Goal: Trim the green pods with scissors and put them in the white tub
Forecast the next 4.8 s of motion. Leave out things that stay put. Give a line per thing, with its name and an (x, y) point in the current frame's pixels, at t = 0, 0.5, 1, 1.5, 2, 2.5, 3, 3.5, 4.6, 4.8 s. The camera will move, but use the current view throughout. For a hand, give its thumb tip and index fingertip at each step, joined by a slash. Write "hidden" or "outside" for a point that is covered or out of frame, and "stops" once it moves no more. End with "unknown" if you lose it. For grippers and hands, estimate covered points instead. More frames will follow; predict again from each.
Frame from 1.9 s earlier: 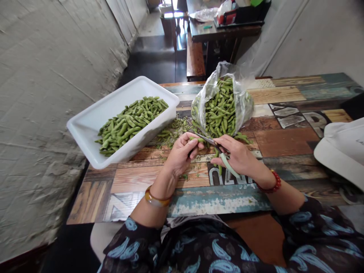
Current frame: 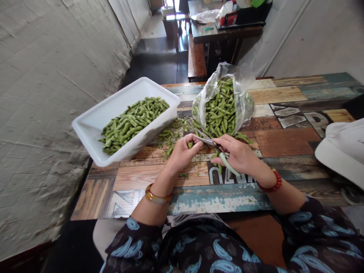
left hand: (203, 143)/(199, 146) (204, 144)/(200, 148) (197, 142)/(192, 140) (204, 143)/(199, 143) (203, 144)/(199, 142) (203, 144)/(199, 143) (191, 133)/(190, 135) (196, 138)/(196, 139) (206, 145)/(205, 144) (206, 145)/(205, 144)
right hand: (212, 160)/(211, 142) (213, 159)/(212, 146) (212, 158)/(211, 142) (211, 159)/(210, 144) (212, 159)/(211, 143) (213, 157)/(212, 145) (216, 152)/(216, 138) (216, 153)/(215, 139) (214, 160)/(211, 146) (214, 160)/(212, 147)

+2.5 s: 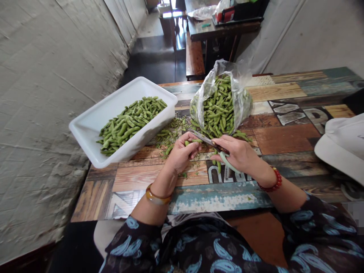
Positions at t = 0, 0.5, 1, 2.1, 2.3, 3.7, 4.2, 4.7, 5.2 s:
scissors with pale green handles: (216, 146) (220, 140) (221, 142) (217, 147) (217, 147) (216, 146) (223, 139) (221, 144) (220, 148)
handful of green pods: (191, 142) (185, 141) hidden (189, 144) (189, 144) (190, 143) (175, 143) (175, 148) (176, 153)
left hand: (201, 143)/(197, 142) (189, 132)/(188, 134) (194, 138)/(195, 138) (204, 144)/(203, 143) (204, 145)/(203, 143) (207, 143)/(204, 143) (182, 129)/(181, 135) (169, 149)/(167, 150) (182, 152)/(178, 156)
right hand: (212, 156)/(210, 144) (214, 151)/(214, 137) (214, 152)/(213, 138) (213, 159)/(210, 145) (213, 159)/(210, 146) (213, 157)/(209, 144) (217, 148)/(216, 136) (216, 154)/(214, 140) (215, 158)/(212, 144)

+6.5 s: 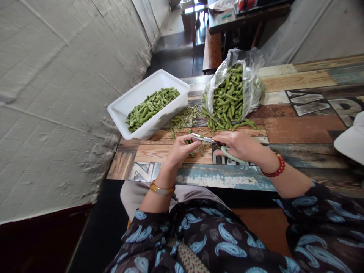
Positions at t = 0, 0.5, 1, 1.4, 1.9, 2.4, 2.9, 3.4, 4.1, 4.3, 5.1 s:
scissors with pale green handles: (218, 143) (220, 135) (216, 139) (218, 135) (217, 138) (217, 140) (218, 136) (231, 126) (231, 124) (228, 125) (238, 114)
left hand: (203, 142)/(200, 145) (198, 136)/(191, 136) (203, 134)/(199, 138) (204, 136)/(200, 139) (203, 138)/(202, 137) (203, 137)/(199, 142) (199, 134)/(198, 133) (148, 92)/(145, 83) (157, 106)/(162, 99) (167, 97)/(172, 92) (199, 129)/(203, 130)
right hand: (214, 153)/(211, 142) (214, 146)/(215, 134) (213, 150)/(209, 135) (214, 147)/(212, 133) (214, 152)/(210, 136) (214, 151)/(210, 138) (214, 147)/(212, 135) (220, 132)/(221, 120) (221, 130)/(221, 119) (220, 131)/(219, 122) (228, 120)/(226, 110)

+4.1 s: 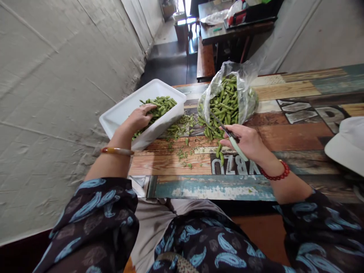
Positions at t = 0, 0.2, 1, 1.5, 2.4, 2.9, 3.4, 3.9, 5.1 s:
scissors with pale green handles: (229, 134) (225, 135) (236, 125) (227, 135) (216, 141) (215, 142) (217, 138) stops
handful of green pods: hidden hidden hidden hidden (197, 141) (198, 143) (193, 134) (196, 140) (201, 138)
left hand: (153, 116)/(158, 109) (163, 107)/(169, 103) (197, 139)/(200, 140) (207, 140)/(207, 142) (205, 138)/(205, 139) (206, 139)/(208, 142) (197, 134)/(194, 133) (205, 138)/(206, 139) (205, 147)/(203, 148)
right hand: (219, 141)/(219, 129) (218, 142)/(217, 132) (227, 131)/(224, 120) (219, 144)/(218, 133) (212, 155)/(209, 138) (212, 153)/(209, 140) (211, 152)/(211, 135) (211, 154)/(210, 139) (214, 149)/(211, 138)

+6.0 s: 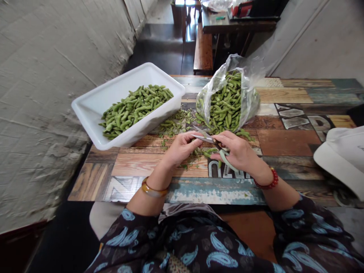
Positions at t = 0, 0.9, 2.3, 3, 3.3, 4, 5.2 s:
left hand: (206, 140)/(207, 143) (202, 137)/(201, 136) (205, 140)/(202, 140) (191, 133)/(192, 132) (198, 138)/(197, 139) (203, 137)/(195, 137) (200, 134)/(194, 134)
right hand: (212, 156)/(209, 140) (213, 152)/(214, 138) (211, 156)/(210, 140) (215, 150)/(215, 136) (213, 152)/(213, 139) stops

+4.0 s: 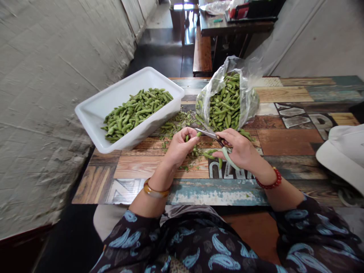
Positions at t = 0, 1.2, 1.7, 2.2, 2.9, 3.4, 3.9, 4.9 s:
scissors with pale green handles: (219, 139) (219, 139) (217, 143) (216, 144) (220, 141) (220, 142) (220, 141) (215, 146)
handful of green pods: (191, 136) (193, 135) (189, 139) (189, 139) (182, 142) (187, 146) (184, 138) (189, 142)
left hand: (202, 138)/(195, 139) (200, 135)/(193, 136) (203, 139)/(201, 136) (203, 139)/(201, 138) (189, 130)/(185, 136) (195, 153)/(194, 151) (197, 139)/(192, 140) (205, 144)/(200, 144)
right hand: (214, 153)/(213, 137) (212, 154)/(214, 139) (211, 157)/(210, 141) (211, 156)/(211, 142) (214, 152)/(214, 139) (214, 151)/(213, 139) (214, 151)/(214, 138) (210, 160)/(208, 144)

